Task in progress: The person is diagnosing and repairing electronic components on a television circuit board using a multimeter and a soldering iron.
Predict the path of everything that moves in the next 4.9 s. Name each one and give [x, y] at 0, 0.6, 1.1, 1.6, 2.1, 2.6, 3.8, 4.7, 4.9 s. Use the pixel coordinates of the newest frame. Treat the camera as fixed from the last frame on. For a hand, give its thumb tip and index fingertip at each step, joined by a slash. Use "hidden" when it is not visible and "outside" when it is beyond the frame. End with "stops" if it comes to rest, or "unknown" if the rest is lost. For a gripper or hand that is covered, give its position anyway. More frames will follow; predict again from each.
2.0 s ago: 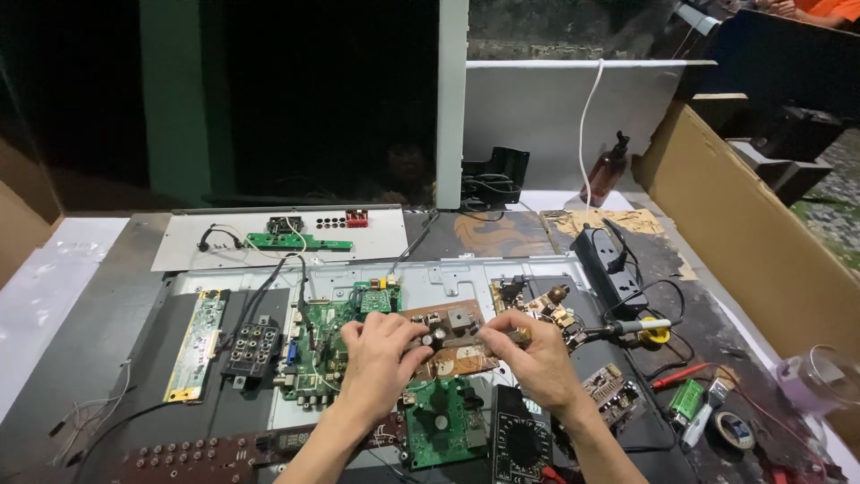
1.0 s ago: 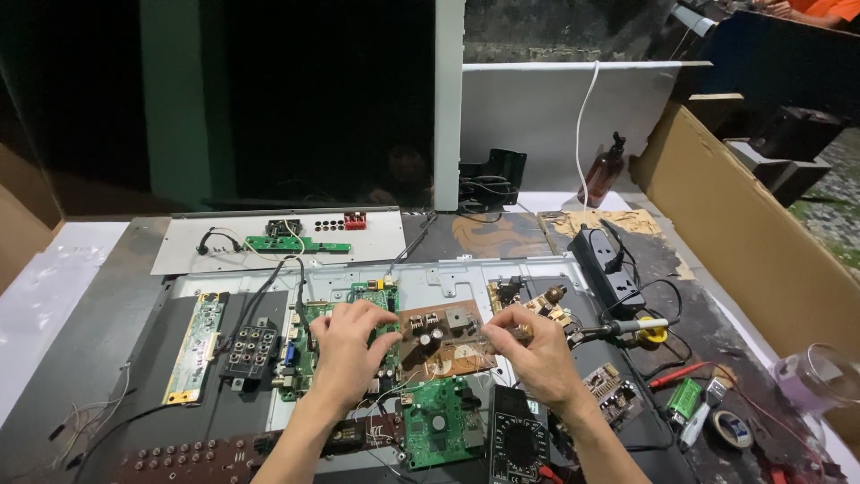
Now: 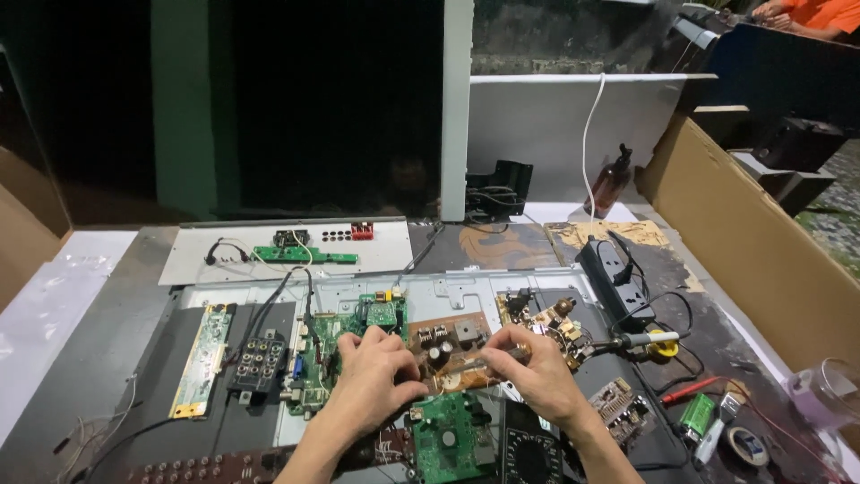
right hand: [486, 354]/[485, 362] [492, 350]/[491, 349] [491, 355]/[489, 363] [494, 352]/[494, 360] [491, 354]/[493, 361] [486, 377]/[487, 378] [490, 348]/[492, 365] stops

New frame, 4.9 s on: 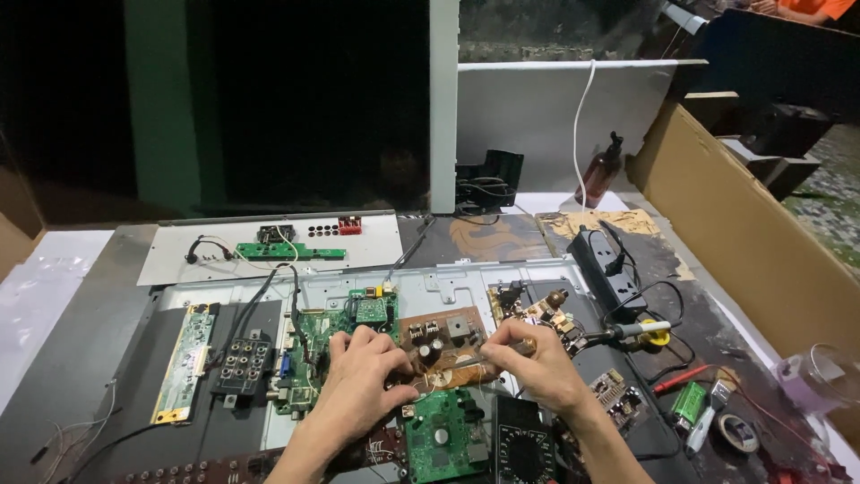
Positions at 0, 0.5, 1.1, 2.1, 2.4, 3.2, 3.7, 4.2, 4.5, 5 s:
small screwdriver with amber handle: [484, 358] [499, 345] [497, 331] [500, 342] [502, 341] [485, 341] stops
left hand: [420, 398]/[407, 374] [423, 386]/[403, 377] [418, 383]/[417, 351] [417, 381]/[406, 350] [416, 363]/[409, 333] [420, 381]/[414, 332] [411, 373]/[407, 338] [396, 360]/[402, 341] [397, 350]/[405, 339] [387, 342]/[396, 335]
right hand: [487, 349]/[487, 361] [497, 340]/[499, 353] [502, 329]/[500, 339] [502, 335]/[505, 351] [503, 334]/[505, 348] [480, 342]/[478, 350] [483, 342]/[481, 352] stops

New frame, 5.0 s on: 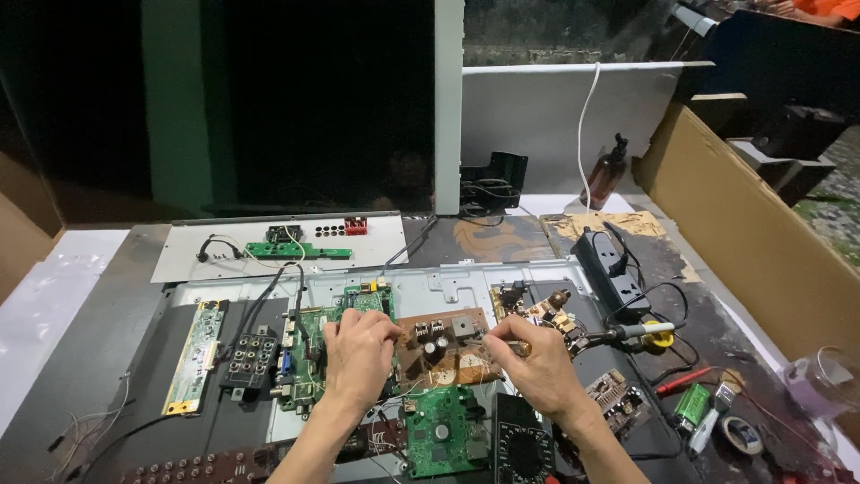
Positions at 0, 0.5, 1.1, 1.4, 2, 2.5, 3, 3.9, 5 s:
small screwdriver with amber handle: [489, 342] [485, 351] [484, 353] [483, 354] [477, 366] [485, 349] [484, 359] [493, 351] [490, 354]
left hand: [391, 340]/[400, 333] [415, 354]/[418, 345] [424, 380]/[419, 361] stops
right hand: [488, 341]/[487, 351] [481, 348]/[481, 356] [477, 353]/[482, 367] [476, 354]/[479, 367] [474, 369]/[478, 373] [484, 348]/[484, 353] [484, 352]/[486, 360] [494, 336]/[497, 349] [489, 342]/[492, 354]

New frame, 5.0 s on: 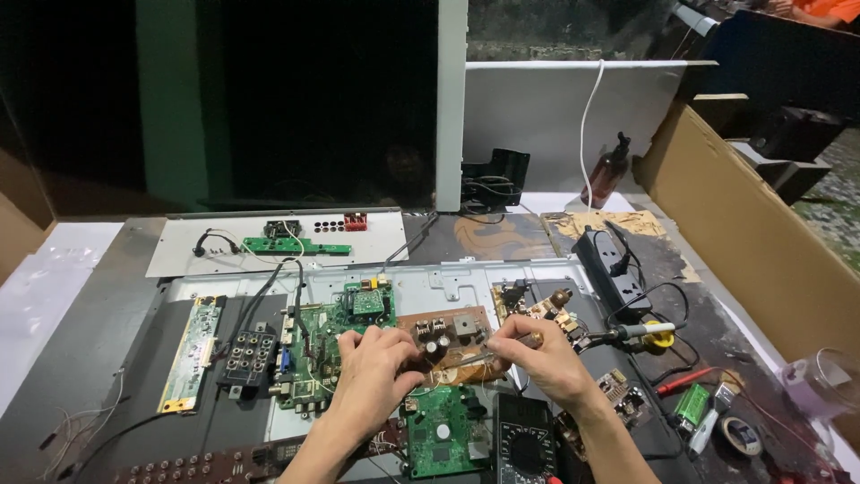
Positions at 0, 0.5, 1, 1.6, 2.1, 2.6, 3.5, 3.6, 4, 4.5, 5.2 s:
right hand: [492, 341]/[495, 353] [489, 348]/[493, 358] [487, 346]/[489, 354] [488, 348]/[491, 356] [487, 363]/[485, 364] [487, 355]/[484, 354] [483, 357]/[478, 359] [484, 354]/[482, 355] [489, 345]/[492, 354] [487, 359]/[487, 362] [489, 353]/[491, 360]

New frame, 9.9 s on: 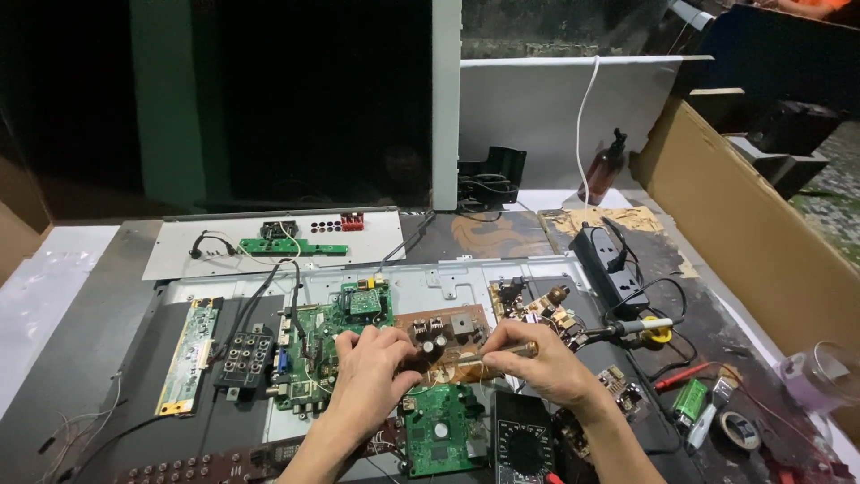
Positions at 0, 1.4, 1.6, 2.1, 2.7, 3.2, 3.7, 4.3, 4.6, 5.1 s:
right hand: [484, 360]/[486, 363] [486, 351]/[490, 362] [488, 350]/[491, 361] [485, 353]/[488, 363] [481, 375]/[481, 378] [489, 352]/[486, 354] [494, 350]/[496, 354] [470, 368]/[466, 360] [465, 367]/[461, 362] [472, 365]/[465, 359]

